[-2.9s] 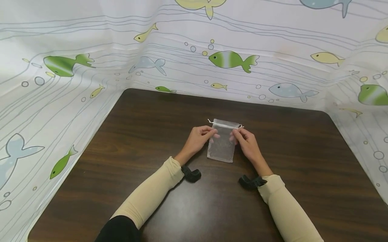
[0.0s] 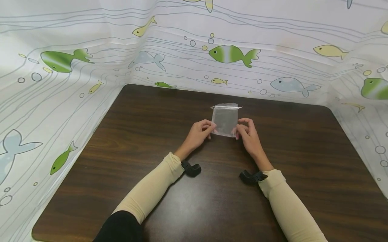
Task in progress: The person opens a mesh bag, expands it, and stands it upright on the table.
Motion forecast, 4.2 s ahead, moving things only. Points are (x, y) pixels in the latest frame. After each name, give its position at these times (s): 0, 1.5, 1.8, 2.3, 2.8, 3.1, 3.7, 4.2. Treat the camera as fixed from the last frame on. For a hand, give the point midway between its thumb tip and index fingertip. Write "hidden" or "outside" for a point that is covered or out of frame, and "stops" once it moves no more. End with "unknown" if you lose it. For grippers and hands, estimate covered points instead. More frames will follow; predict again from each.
right hand: (236, 123) (228, 130) stops

